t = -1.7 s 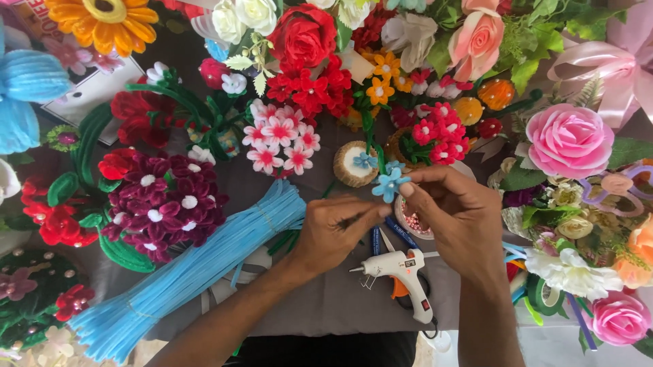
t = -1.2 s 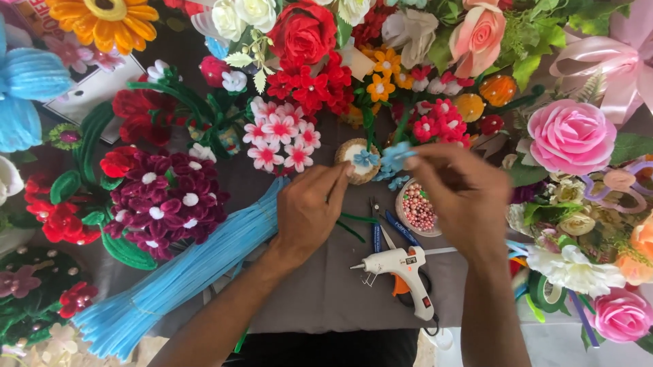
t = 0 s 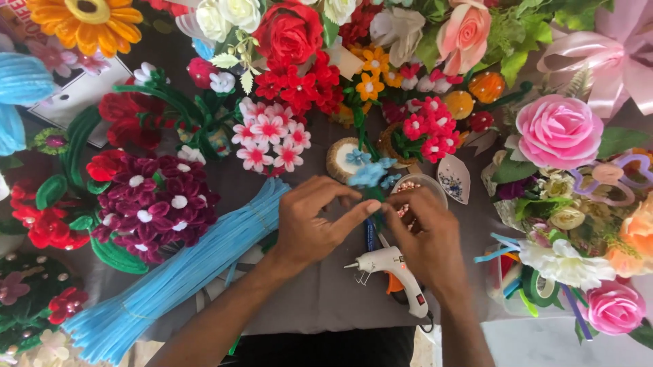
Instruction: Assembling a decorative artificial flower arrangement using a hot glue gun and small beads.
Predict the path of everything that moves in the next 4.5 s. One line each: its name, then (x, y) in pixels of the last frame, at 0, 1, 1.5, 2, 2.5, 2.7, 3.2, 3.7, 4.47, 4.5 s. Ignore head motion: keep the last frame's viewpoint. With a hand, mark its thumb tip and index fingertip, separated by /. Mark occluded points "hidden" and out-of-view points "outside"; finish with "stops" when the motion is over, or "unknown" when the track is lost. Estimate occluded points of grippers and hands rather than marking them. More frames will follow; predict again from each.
white hot glue gun: (396, 266) (396, 266) (396, 266) (396, 266) (398, 265) (399, 265) (389, 281) (449, 278) (407, 255) (407, 255)
small blue pipe-cleaner flower: (368, 176) (373, 190) (354, 190) (356, 192) (339, 176) (346, 181) (355, 191) (358, 198) (361, 203) (361, 202)
left hand: (378, 201)/(360, 200) (370, 205)/(372, 202) (368, 204)/(375, 200) (370, 204)/(372, 200) (351, 185)/(358, 173) (358, 192)/(362, 184) (358, 201)/(362, 197) (363, 200)/(370, 187) (349, 204)/(364, 200) (349, 203)/(365, 197)
right hand: (385, 207)/(385, 202) (375, 228)/(373, 228) (373, 229)/(369, 229) (370, 229)/(373, 224) (397, 288)/(415, 271) (397, 290)/(410, 276) (399, 309)/(405, 292) (427, 284)/(420, 259) (402, 264)/(410, 257) (402, 264)/(409, 257)

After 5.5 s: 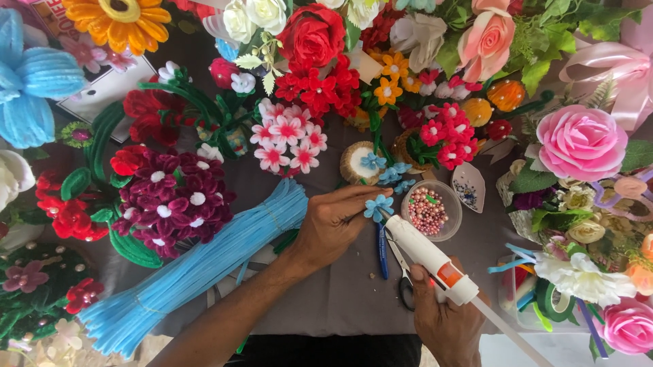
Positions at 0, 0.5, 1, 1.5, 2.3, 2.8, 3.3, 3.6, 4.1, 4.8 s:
white hot glue gun: (431, 259) (431, 259) (432, 258) (458, 261) (418, 264) (426, 261) stops
small blue pipe-cleaner flower: (379, 208) (379, 208) (378, 209) (379, 206) (365, 190) (371, 196) (377, 199) (378, 202) stops
left hand: (369, 207)/(384, 203) (363, 207)/(381, 204) (366, 210)/(381, 209) (370, 207)/(384, 195) (370, 194)/(376, 179) (375, 197)/(382, 183) (380, 195)/(389, 184) (380, 198)/(389, 186) (380, 202)/(388, 188) (378, 207)/(388, 192)
right hand: (417, 272)/(429, 265) (417, 272)/(428, 264) (417, 273)/(434, 266) (462, 266)/(429, 283) (404, 264)/(404, 298) (406, 279)/(432, 301) (441, 218)/(444, 214) (433, 216)/(433, 211) (429, 216)/(432, 209) (385, 219)/(388, 209)

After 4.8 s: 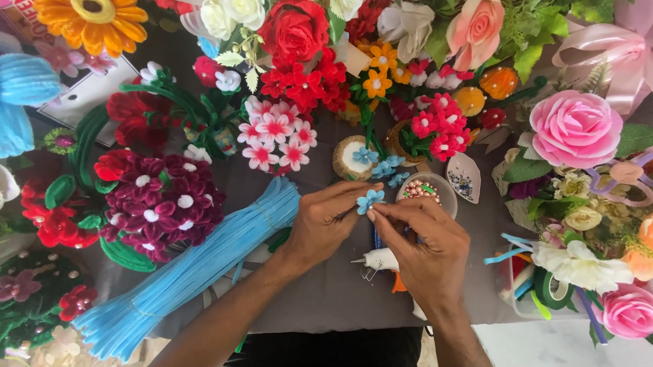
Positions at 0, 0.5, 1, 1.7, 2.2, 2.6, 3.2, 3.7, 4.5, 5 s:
small blue pipe-cleaner flower: (369, 201) (369, 202) (368, 202) (367, 203) (368, 210) (366, 207) (364, 207) (389, 190) (378, 145) (357, 146)
small pearl bead: (370, 205) (371, 205) (370, 205) (370, 205) (369, 207) (369, 205) (366, 205) (394, 186) hidden hidden
left hand: (368, 203)/(377, 187) (365, 204)/(377, 188) (365, 203)/(377, 187) (363, 204)/(377, 187) (368, 208)/(376, 191) (371, 208)/(377, 194) (371, 209)/(377, 193) (365, 189)/(361, 159) (324, 171)/(338, 209) (326, 195)/(322, 208)
right hand: (374, 215)/(376, 205) (374, 211)/(375, 203) (373, 213)/(374, 207) (375, 210)/(374, 204) (379, 206)/(376, 193) (375, 209)/(373, 193) (375, 208)/(371, 195) (406, 189)/(405, 179) (393, 142)/(391, 134) (380, 170)/(384, 163)

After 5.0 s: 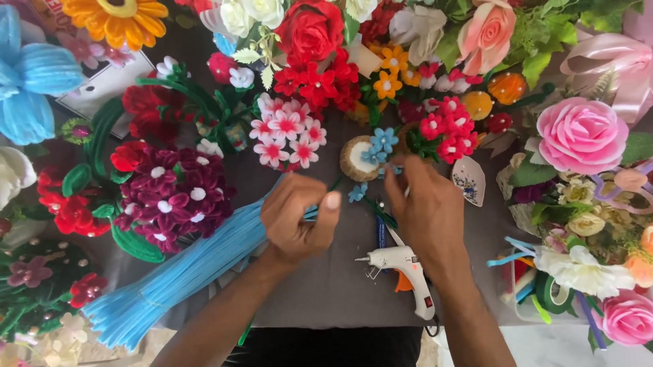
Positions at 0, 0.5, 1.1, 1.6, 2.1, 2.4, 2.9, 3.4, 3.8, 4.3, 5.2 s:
white hot glue gun: (404, 264) (404, 264) (404, 264) (404, 264) (408, 264) (407, 264) (449, 272) (451, 238) (436, 243) stops
small blue pipe-cleaner flower: (357, 193) (363, 195) (389, 205) (378, 190) (377, 188) (380, 192) stops
left hand: (337, 191)/(332, 204) (361, 191)/(350, 208) (388, 212)/(391, 193) (379, 202)/(379, 194) (370, 193)/(371, 181) (372, 196)/(373, 184) (371, 194)/(373, 179) (367, 192)/(372, 176) (372, 197)/(373, 179) stops
right hand: (388, 169)/(393, 163) (376, 217)/(377, 216) (395, 217)/(387, 216) (382, 229)/(389, 209) (407, 294)/(422, 274) (407, 296)/(419, 277) (425, 288)/(418, 252) (427, 241)/(413, 248) (416, 255)/(426, 239) (415, 252)/(423, 250) (416, 251)/(421, 248)

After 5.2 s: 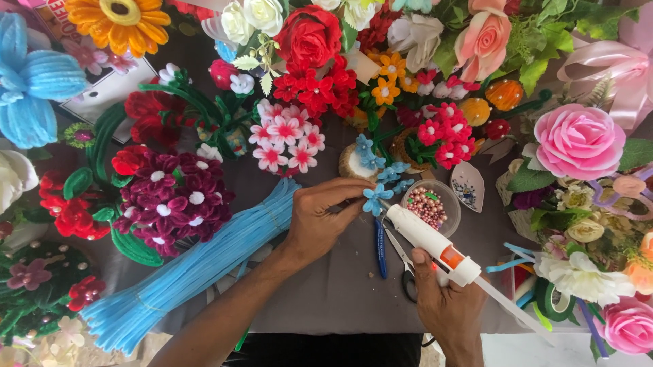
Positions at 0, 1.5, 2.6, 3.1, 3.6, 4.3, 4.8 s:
white hot glue gun: (433, 245) (411, 252) (409, 259) stops
small blue pipe-cleaner flower: (377, 199) (368, 187) (379, 195) (380, 196) (382, 198) (385, 205) (384, 207)
left hand: (371, 201)/(372, 189) (361, 194)/(360, 180) (372, 197)/(372, 193) (364, 201)/(368, 203) (374, 211)/(370, 193) (376, 201)/(382, 195) (377, 203)/(384, 195)
right hand: (416, 256)/(420, 253) (404, 261)/(422, 294) (431, 211)/(435, 211) (428, 208)/(432, 211) (426, 207)/(430, 208) (396, 215)/(392, 207) (396, 216)/(391, 206)

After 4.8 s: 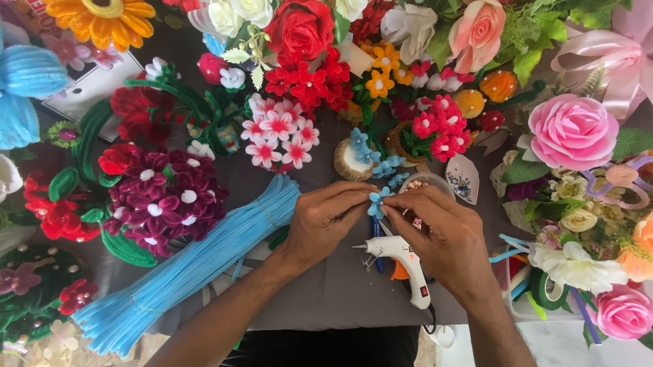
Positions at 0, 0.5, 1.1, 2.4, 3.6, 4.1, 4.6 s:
left hand: (372, 198)/(378, 189) (370, 197)/(374, 188) (371, 198)/(375, 187) (371, 200)/(376, 190) (373, 201)/(375, 189) (369, 206)/(371, 192) (363, 202)/(366, 193)
right hand: (390, 210)/(386, 201) (391, 210)/(389, 200) (388, 206)/(385, 199) (386, 206)/(383, 200) (386, 210)/(384, 202) (405, 219)/(405, 209) (430, 297)/(427, 297)

